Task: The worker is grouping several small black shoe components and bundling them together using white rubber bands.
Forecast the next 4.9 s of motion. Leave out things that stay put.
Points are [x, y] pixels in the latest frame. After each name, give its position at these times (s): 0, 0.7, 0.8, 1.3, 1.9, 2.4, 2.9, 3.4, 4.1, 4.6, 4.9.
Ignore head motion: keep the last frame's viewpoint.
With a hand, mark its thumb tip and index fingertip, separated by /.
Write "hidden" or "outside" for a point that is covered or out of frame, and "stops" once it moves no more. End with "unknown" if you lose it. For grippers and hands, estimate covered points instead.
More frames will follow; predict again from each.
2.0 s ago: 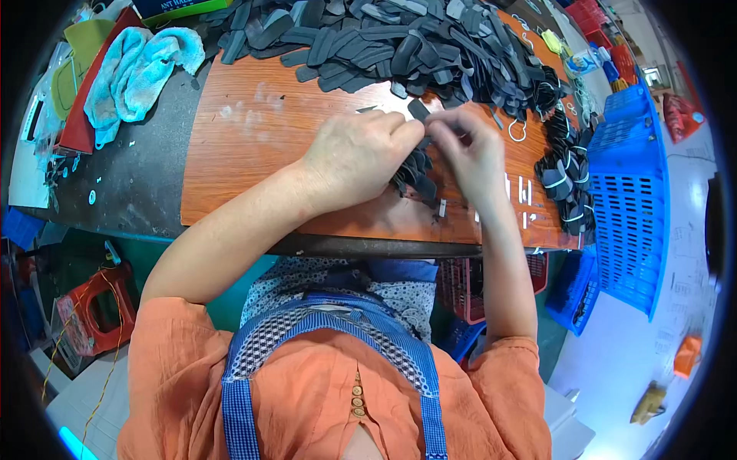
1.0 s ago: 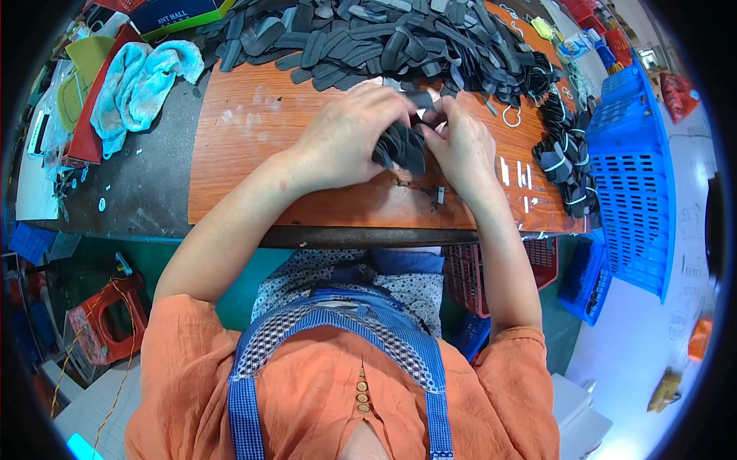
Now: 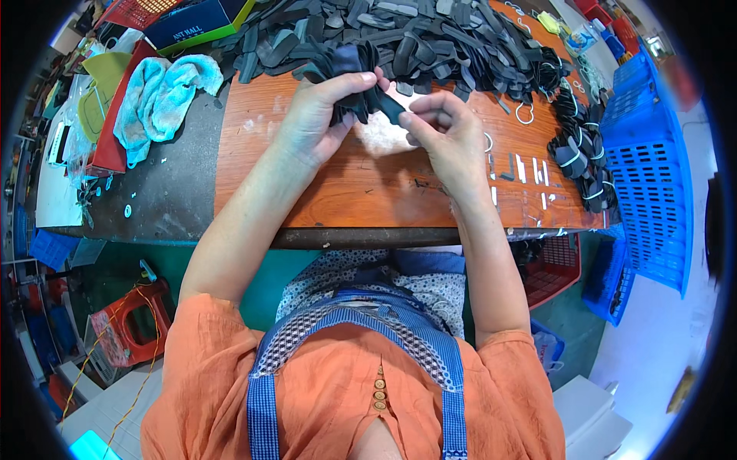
bundle of black shoe pieces: [359, 94] [393, 126] [393, 124] [412, 130] [417, 157] [408, 128] [431, 179] [542, 174] [602, 175] [591, 159] [591, 159]
white rubber band: [485, 141] [485, 141] [485, 141] [488, 142] [491, 144] [484, 158] [474, 177] hidden hidden hidden hidden
stack of black shoe pieces: hidden hidden hidden hidden hidden hidden hidden hidden hidden [408, 108] [387, 128]
left hand: [369, 76]/[372, 66] [393, 144]/[386, 91] [391, 138]/[391, 86] [414, 161]/[412, 116] [419, 200]/[427, 166] [420, 161]/[423, 126] [418, 215]/[468, 135] [407, 186]/[449, 110] [445, 154]/[465, 124] [403, 98]/[409, 89] [376, 114]/[388, 107]
right hand: [402, 117]/[411, 109] [446, 106]/[430, 98] [410, 127]/[414, 120] [451, 123]/[435, 124] [441, 140]/[443, 132] [438, 146]/[444, 140] [498, 152]/[490, 171] [436, 194]/[445, 189] [611, 146]/[614, 145] [527, 125]/[528, 114] [450, 121]/[448, 113]

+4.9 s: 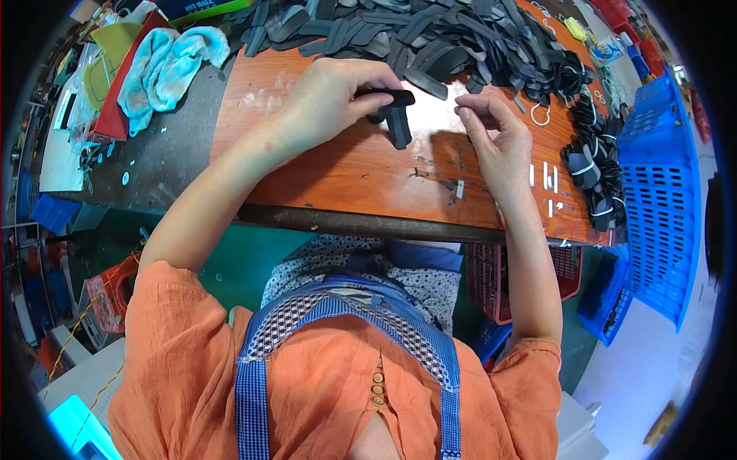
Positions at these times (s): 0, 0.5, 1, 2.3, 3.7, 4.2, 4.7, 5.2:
stack of black shoe pieces: [393, 113] [353, 138] [348, 168] [410, 161] [388, 141] [348, 99] [323, 94] [289, 70]
left hand: [383, 97]/[397, 91] [341, 140]/[343, 135] [339, 177]/[349, 162] [390, 150]/[395, 138] [363, 140]/[367, 127] [346, 129]/[341, 103] [339, 81]/[351, 82] [312, 69]/[309, 71]
right hand: [462, 113]/[460, 104] [385, 144]/[391, 133] [412, 108]/[414, 93] [409, 145]/[408, 133] [388, 138]/[390, 125] [449, 81]/[454, 74] [403, 85]/[420, 79] [391, 57]/[382, 41]

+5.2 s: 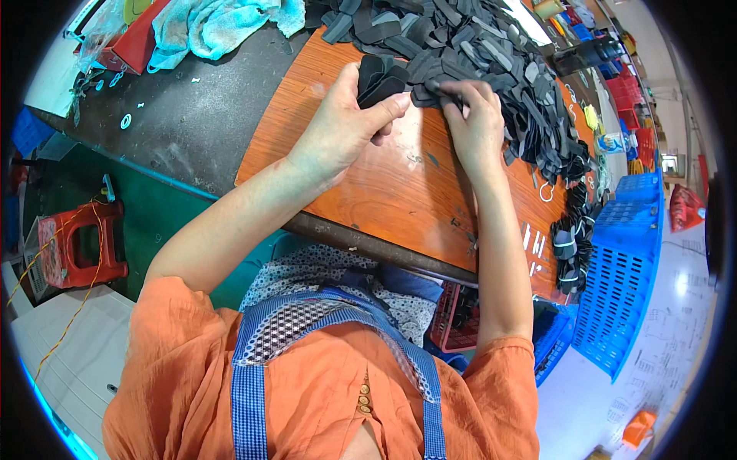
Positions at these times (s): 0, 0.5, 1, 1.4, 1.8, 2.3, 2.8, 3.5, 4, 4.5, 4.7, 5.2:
stack of black shoe pieces: [379, 80] [420, 127] [421, 154] [424, 176] [372, 107] [330, 231] [351, 203] [390, 177] [401, 140] [404, 182] [422, 150] [420, 173]
left hand: [407, 93]/[394, 90] [433, 159]/[427, 122] [417, 172]/[422, 148] [407, 169]/[411, 152] [374, 125]/[375, 103] [306, 220]/[321, 208] [343, 206]/[355, 187] [371, 184]/[387, 161] [378, 153]/[399, 126] [384, 178]/[401, 160] [400, 161]/[415, 138] [392, 165]/[407, 152]
right hand: [452, 102]/[453, 85] [428, 141]/[434, 120] [455, 113]/[472, 110] [434, 158]/[429, 145] [447, 122]/[455, 109] [453, 121]/[460, 109] [423, 159]/[439, 145] [453, 137]/[456, 121] [448, 168]/[456, 157] [420, 178]/[425, 168] [438, 143]/[450, 129] [426, 144]/[445, 130]

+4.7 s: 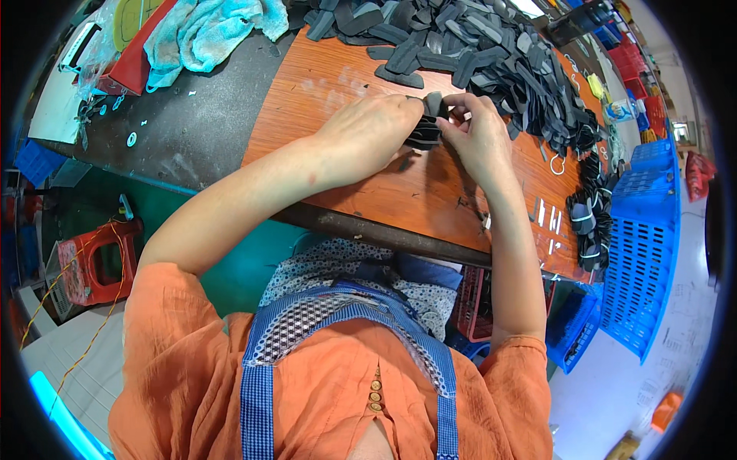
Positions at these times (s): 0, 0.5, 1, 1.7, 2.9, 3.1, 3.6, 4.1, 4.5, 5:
stack of black shoe pieces: [421, 133] [421, 155] [410, 132] [411, 147] [401, 128] [405, 128] [409, 145] [404, 148] [407, 147] [410, 148]
left hand: [401, 147]/[412, 123] [392, 152]/[405, 136] [397, 133]/[401, 113] [389, 148]/[396, 130] [372, 124]/[384, 107] [378, 131]/[394, 105] [387, 148]/[395, 128] [386, 126]/[396, 110] [388, 146]/[396, 119] [391, 151]/[392, 126]
right hand: [439, 126]/[449, 110] [426, 127]/[442, 112] [453, 71]/[449, 54] [425, 79]/[425, 63] [414, 79]/[428, 68] [426, 69]/[443, 63] [413, 69]/[435, 68] [408, 132]/[412, 116] [424, 96]/[424, 88] [425, 95]/[429, 79]

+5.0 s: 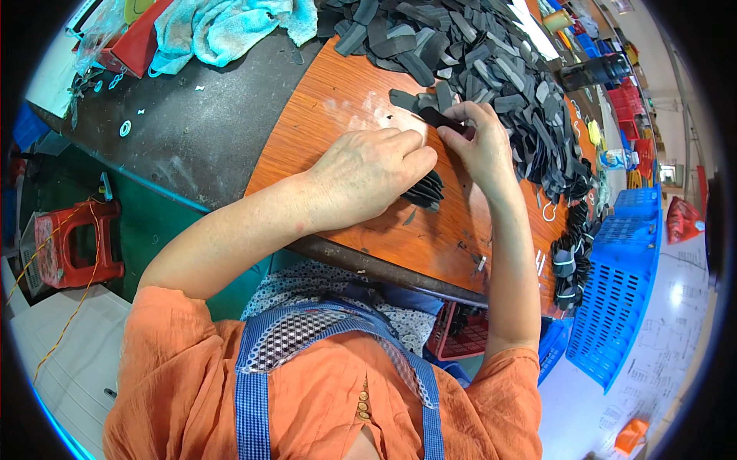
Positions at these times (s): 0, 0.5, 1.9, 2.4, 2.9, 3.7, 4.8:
stack of black shoe pieces: [424, 190] [422, 198] [422, 207] [420, 209] [422, 204] [419, 215] [404, 169]
left hand: [404, 188]/[412, 165] [403, 187]/[412, 172] [408, 187]/[422, 174] [393, 193]/[416, 181] [403, 181]/[418, 169] [405, 191]/[420, 182] [385, 159]/[414, 138]
right hand: [441, 132]/[448, 116] [445, 117]/[458, 114] [444, 152]/[461, 141] [441, 156]/[445, 143] [433, 159]/[446, 145] [433, 187]/[441, 170] [416, 156]/[419, 140]

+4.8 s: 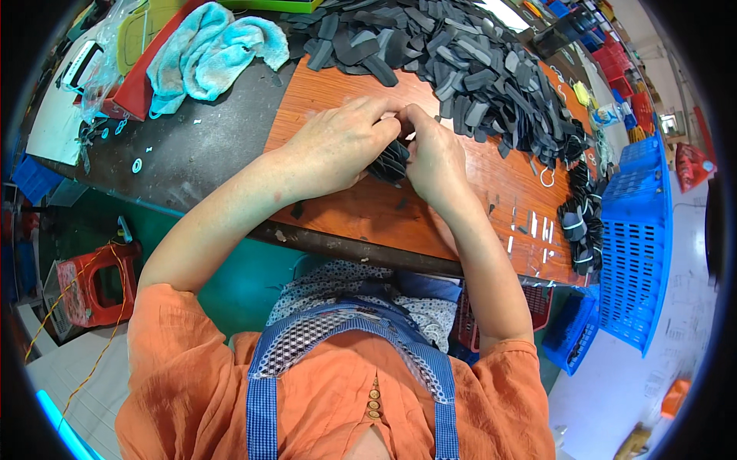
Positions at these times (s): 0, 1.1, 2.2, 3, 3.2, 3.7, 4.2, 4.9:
stack of black shoe pieces: [389, 161] [424, 202] [419, 199] [417, 181] [412, 167] [416, 167] [419, 183] [420, 149]
left hand: [370, 155]/[389, 129] [416, 179]/[422, 167] [406, 196]/[414, 177] [399, 189]/[408, 162] [397, 159]/[403, 134] [398, 175]/[410, 144] [395, 191]/[411, 162] [417, 190]/[422, 153]
right hand: [400, 147]/[399, 132] [445, 157]/[458, 145] [453, 158]/[461, 149] [421, 130]/[422, 111] [418, 145]/[417, 130] [442, 102]/[457, 89] [465, 117]/[469, 110] [459, 140]/[453, 125]

